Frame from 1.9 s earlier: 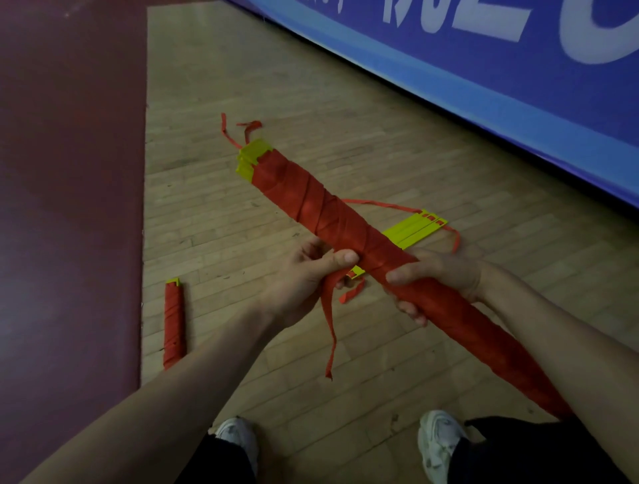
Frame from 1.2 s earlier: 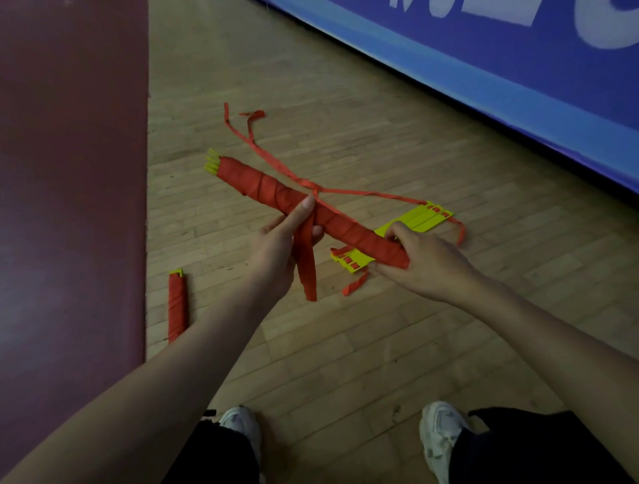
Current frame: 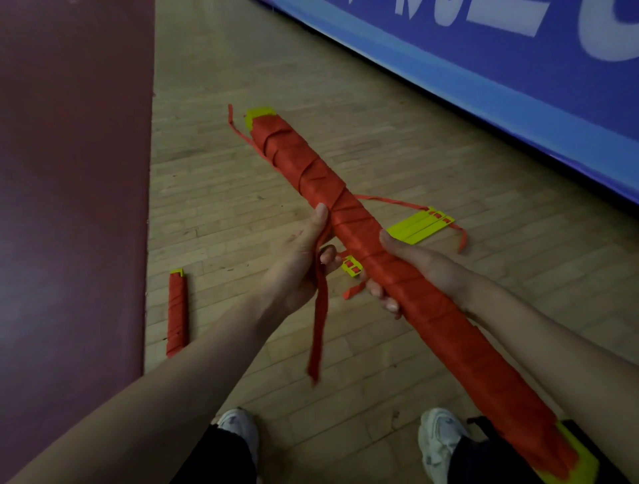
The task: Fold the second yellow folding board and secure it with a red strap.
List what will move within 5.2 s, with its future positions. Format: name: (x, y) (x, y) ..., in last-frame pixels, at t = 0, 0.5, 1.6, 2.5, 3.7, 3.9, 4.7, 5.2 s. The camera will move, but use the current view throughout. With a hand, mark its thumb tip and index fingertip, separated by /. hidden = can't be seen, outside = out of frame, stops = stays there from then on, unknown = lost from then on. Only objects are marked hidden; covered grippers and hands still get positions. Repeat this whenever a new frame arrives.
yellow slat bundle fully wrapped in red strap: (374, 250) (355, 252) (372, 242) (361, 230) (342, 237) (348, 242) (359, 228) (355, 235)
left hand: (328, 206)/(338, 222) (315, 202)/(322, 219) (333, 207)/(338, 220) (323, 212)/(322, 219) (331, 207)/(328, 222) (334, 216)/(334, 225) (336, 218)/(335, 218) (329, 229)/(335, 220)
right hand: (378, 234)/(362, 280) (344, 292)/(359, 268) (390, 268)/(358, 278) (364, 275)/(373, 240) (331, 296)/(361, 247) (345, 286)/(364, 239) (353, 255)/(357, 235) (345, 265)/(356, 237)

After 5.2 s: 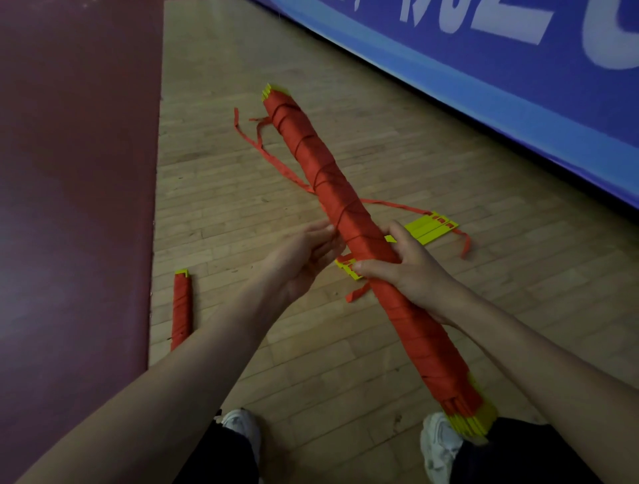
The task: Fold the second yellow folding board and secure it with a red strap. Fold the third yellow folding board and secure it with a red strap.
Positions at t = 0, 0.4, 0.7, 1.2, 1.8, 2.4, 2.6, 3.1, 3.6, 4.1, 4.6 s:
yellow slat bundle fully wrapped in red strap: (361, 237) (332, 228) (275, 218) (214, 285) (209, 330) (204, 329) stops
yellow folding board with trailing red strap: (411, 234) (411, 234) (411, 234) (411, 234) (411, 234) (411, 234) (411, 234) (411, 234) (386, 274) (339, 311) (326, 319)
left hand: (335, 232)/(342, 222) (326, 208)/(328, 211) (270, 203)/(275, 205) (210, 283)/(213, 277) (199, 329)/(208, 322) (234, 276)/(239, 273) (297, 273)/(300, 269) (368, 295)/(364, 285) (345, 300)/(343, 310) (272, 330)/(272, 319) (276, 336)/(270, 321)
right hand: (351, 266)/(362, 239) (337, 230)/(343, 227) (288, 193)/(287, 204) (218, 280)/(218, 282) (212, 320)/(218, 322) (268, 284)/(276, 271) (332, 271)/(339, 260) (379, 287)/(375, 279) (373, 302)/(366, 291) (302, 324)/(304, 324) (356, 321)/(351, 314)

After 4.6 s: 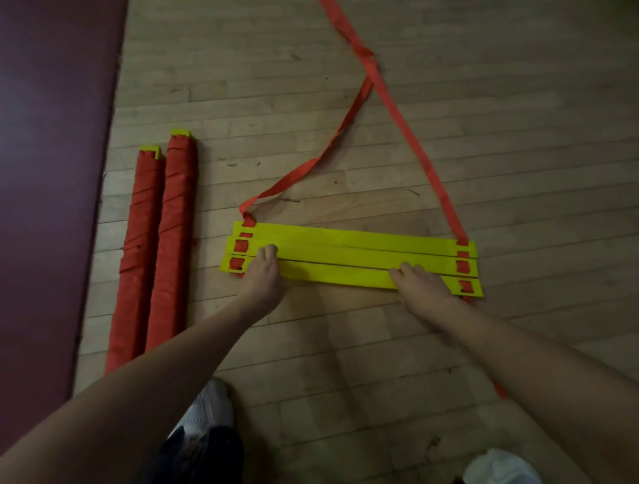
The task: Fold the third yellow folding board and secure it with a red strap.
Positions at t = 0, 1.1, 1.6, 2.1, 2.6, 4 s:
yellow folding board with trailing red strap: (351, 259) (341, 284) (334, 285) (317, 268) (309, 249) (357, 309)
left hand: (278, 281)/(272, 255) (341, 254)/(337, 256) (336, 248)/(337, 259) (321, 225)/(329, 234) (309, 206)/(320, 217) (373, 258)/(395, 307)
right hand: (402, 286)/(396, 271) (360, 305)/(368, 312) (370, 293)/(374, 290) (365, 291)/(362, 281) (382, 304)/(386, 318) (395, 158)/(396, 155)

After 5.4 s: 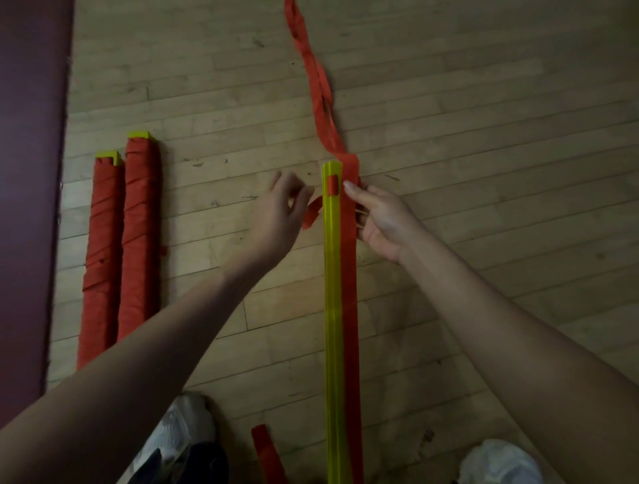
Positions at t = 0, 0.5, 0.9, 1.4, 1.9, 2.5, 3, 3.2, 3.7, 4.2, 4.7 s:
yellow folding board with trailing red strap: (341, 324) (361, 325) (360, 324) (367, 306) (376, 292) (369, 296) (363, 297) (364, 296) (368, 296) (367, 295) (331, 200)
left hand: (305, 188)/(306, 192) (318, 196)/(333, 180) (304, 177)/(319, 170) (302, 185)/(307, 195) (300, 197)/(308, 203) (298, 176)/(310, 199) (301, 159)/(306, 192) (304, 161)/(310, 192) (299, 206)/(311, 205) (293, 209)/(285, 200) (315, 208)/(316, 215)
right hand: (342, 186)/(333, 183) (319, 203)/(307, 208) (316, 198)/(303, 207) (320, 189)/(319, 189) (317, 164)/(334, 173) (301, 182)/(307, 167) (305, 191)/(347, 178) (315, 196)/(309, 207) (320, 201)/(315, 205) (317, 202)/(312, 203) (319, 193)/(328, 180)

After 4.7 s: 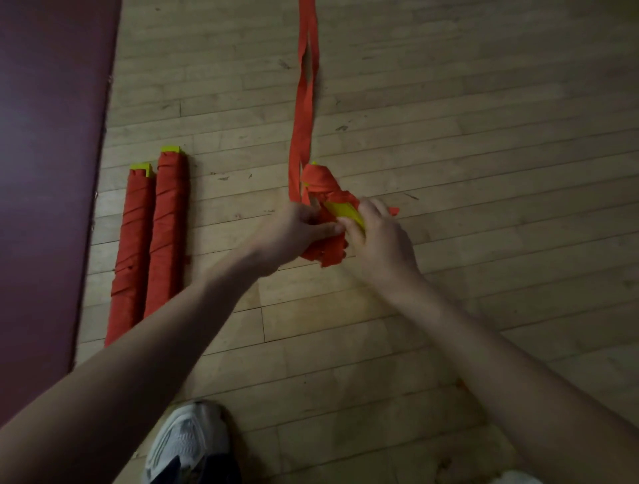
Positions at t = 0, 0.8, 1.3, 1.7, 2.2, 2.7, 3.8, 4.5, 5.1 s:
yellow folding board with trailing red strap: (354, 220) (357, 236) (405, 289) (407, 294) (406, 300) (396, 279) hidden hidden hidden
left hand: (340, 227)/(339, 233) (311, 219)/(322, 232) (331, 220)/(337, 234) (332, 246)/(337, 255) (337, 245)/(341, 250) (342, 227)/(340, 245) unknown
right hand: (344, 212)/(352, 199) (339, 239)/(341, 213) (354, 248)/(347, 259) (359, 238)/(353, 250) (357, 238)/(354, 237) (355, 261)/(348, 231) unknown

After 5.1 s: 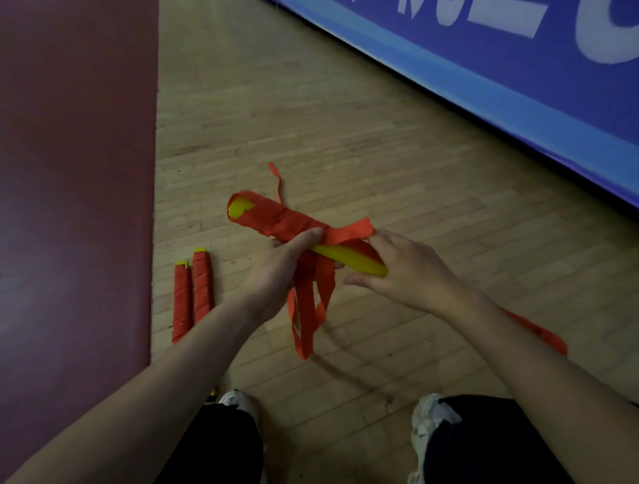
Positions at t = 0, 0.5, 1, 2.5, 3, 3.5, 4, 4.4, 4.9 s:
yellow folding board with trailing red strap: (377, 262) (391, 262) (395, 258) (377, 249) (384, 245) (397, 241) (383, 245) (378, 242) (374, 243)
left hand: (320, 232)/(332, 242) (321, 228)/(338, 242) (331, 246)/(338, 251) (332, 232)/(339, 242) (334, 227)/(344, 246) (345, 246)/(355, 258) (338, 242)/(348, 252) (332, 217)/(345, 237) (334, 214)/(348, 239)
right hand: (344, 275)/(353, 235) (367, 263)/(366, 272) (369, 249)/(363, 256) (360, 263)/(351, 223) (376, 266)/(380, 271) (381, 247)/(381, 253) (364, 245)/(357, 225) (381, 244)/(359, 216) (371, 250)/(361, 260)

